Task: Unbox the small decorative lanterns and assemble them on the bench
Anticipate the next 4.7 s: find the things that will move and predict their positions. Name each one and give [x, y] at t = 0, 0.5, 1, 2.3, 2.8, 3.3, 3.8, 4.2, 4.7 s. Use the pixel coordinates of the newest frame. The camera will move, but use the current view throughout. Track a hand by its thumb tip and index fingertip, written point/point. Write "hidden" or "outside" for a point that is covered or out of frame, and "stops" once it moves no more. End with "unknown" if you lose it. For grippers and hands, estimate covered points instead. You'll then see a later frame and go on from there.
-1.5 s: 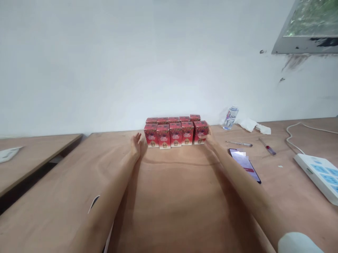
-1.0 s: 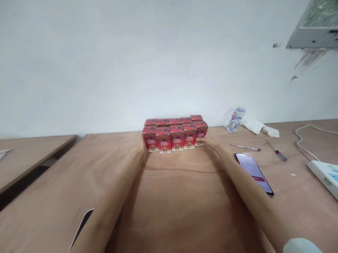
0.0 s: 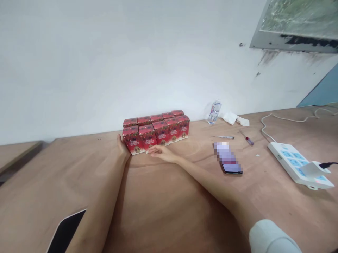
red lantern box: [133, 141] [134, 139] [134, 141] [152, 179] [154, 178] [153, 191] [152, 197] [149, 191] [156, 190]
black phone in pink case: [66, 235] [66, 235] [66, 235] outside outside outside stops
left hand: [118, 133]/[130, 130] [123, 133]/[124, 130] [144, 146]/[130, 139] [90, 228]/[45, 226] [64, 232]/[31, 222] [148, 199]/[143, 175] [144, 206]/[141, 182] [142, 201]/[135, 180] [145, 202]/[145, 188]
right hand: [149, 156]/[147, 152] [148, 153]/[147, 150] [153, 156]/[153, 150] [169, 173]/[169, 169] [171, 173]/[171, 161] [172, 186]/[171, 171] [177, 188]/[175, 178] [177, 185]/[172, 184] [172, 185]/[171, 186]

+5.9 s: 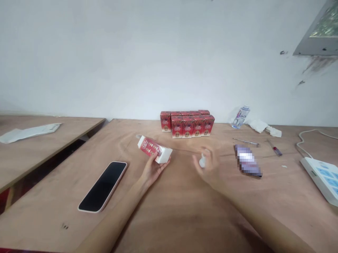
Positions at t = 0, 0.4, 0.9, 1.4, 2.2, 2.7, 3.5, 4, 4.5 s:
red lantern box: [153, 150] [152, 152] [155, 150] [160, 149] [163, 155] [157, 148] [130, 127] stops
small white lantern: [204, 161] [204, 161] [204, 161] [204, 161] [204, 161] [204, 161] [207, 159] [179, 158] [177, 160]
left hand: [159, 153]/[162, 150] [162, 156]/[163, 154] [164, 156]/[162, 152] [165, 156]/[163, 152] [168, 162]/[164, 158] [153, 146]/[151, 146] [148, 138]/[140, 133] [179, 166]/[174, 158] [178, 168]/[173, 160]
right hand: [195, 157]/[198, 151] [169, 159]/[175, 154] [171, 163]/[174, 151] [173, 165]/[173, 154] [175, 156]/[174, 151] [176, 156]/[175, 151] [205, 158]/[204, 149] [185, 164]/[186, 158] [195, 157]/[194, 158]

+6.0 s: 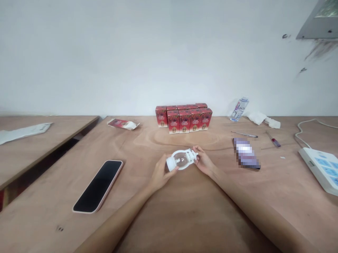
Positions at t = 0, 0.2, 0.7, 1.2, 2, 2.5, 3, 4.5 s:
small white lantern: [181, 160] [181, 159] [181, 159] [182, 159] [155, 151] [163, 157] [158, 153] [164, 159]
left hand: [177, 167]/[175, 159] [177, 167]/[174, 159] [177, 166]/[175, 159] [178, 165]/[175, 161] [160, 154]/[152, 146] [166, 158]/[165, 151] [159, 153]/[158, 147] [168, 162]/[168, 153]
right hand: [193, 148]/[195, 152] [192, 150]/[196, 152] [193, 151]/[196, 151] [191, 152]/[195, 152] [171, 168]/[172, 168] [169, 154]/[168, 156] [173, 162]/[169, 164] [171, 163]/[167, 163]

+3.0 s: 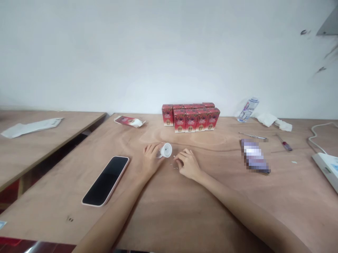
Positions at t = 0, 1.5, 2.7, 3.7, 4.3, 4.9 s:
small white lantern: [164, 150] [170, 157] [165, 151] [170, 157] [170, 157] [166, 153]
left hand: [166, 151]/[164, 145] [174, 160]/[175, 151] [167, 153]/[167, 145] [173, 159]/[174, 150] [172, 158]/[174, 150] [167, 154]/[168, 147]

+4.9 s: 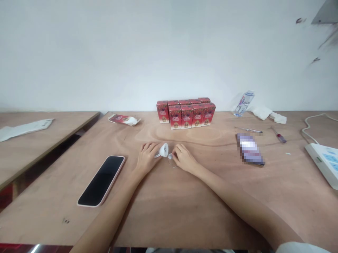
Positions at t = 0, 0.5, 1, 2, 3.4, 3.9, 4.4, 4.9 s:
small white lantern: [162, 150] [158, 147] [164, 135] [161, 145] [162, 133] [161, 133] [168, 135] [174, 133]
left hand: [162, 152]/[163, 145] [163, 148]/[170, 145] [171, 141]/[171, 146] [164, 148]/[162, 141] [162, 140]/[171, 140] [161, 140]/[171, 140] [168, 144]/[179, 147] [158, 149]/[156, 141]
right hand: [173, 154]/[172, 156] [174, 166]/[174, 151] [165, 159]/[171, 152] [167, 145]/[166, 146] [175, 150]/[171, 140] [175, 150]/[171, 140] [168, 148]/[171, 137] [166, 144]/[173, 137]

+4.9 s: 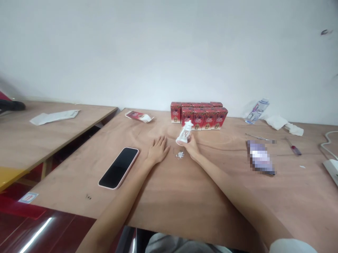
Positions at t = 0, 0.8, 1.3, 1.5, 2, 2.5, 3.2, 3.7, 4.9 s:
red lantern box: [187, 116] [187, 116] [187, 116] [187, 116] [186, 117] [192, 124] [216, 135] [216, 135] [191, 153]
left hand: [169, 146]/[166, 139] [169, 147]/[167, 138] [184, 165]/[184, 147] [184, 162]/[185, 151] [185, 151]/[188, 150] [184, 150]/[188, 145] [186, 132]/[184, 127] [182, 157]/[186, 149] [183, 150]/[180, 144]
right hand: [177, 141]/[184, 136] [181, 141]/[185, 135] [181, 141]/[188, 133] [177, 140]/[184, 133] [187, 117]/[186, 106] [191, 129]/[190, 118] [229, 141]/[231, 138] [234, 139]/[227, 136] [218, 151]/[211, 148]

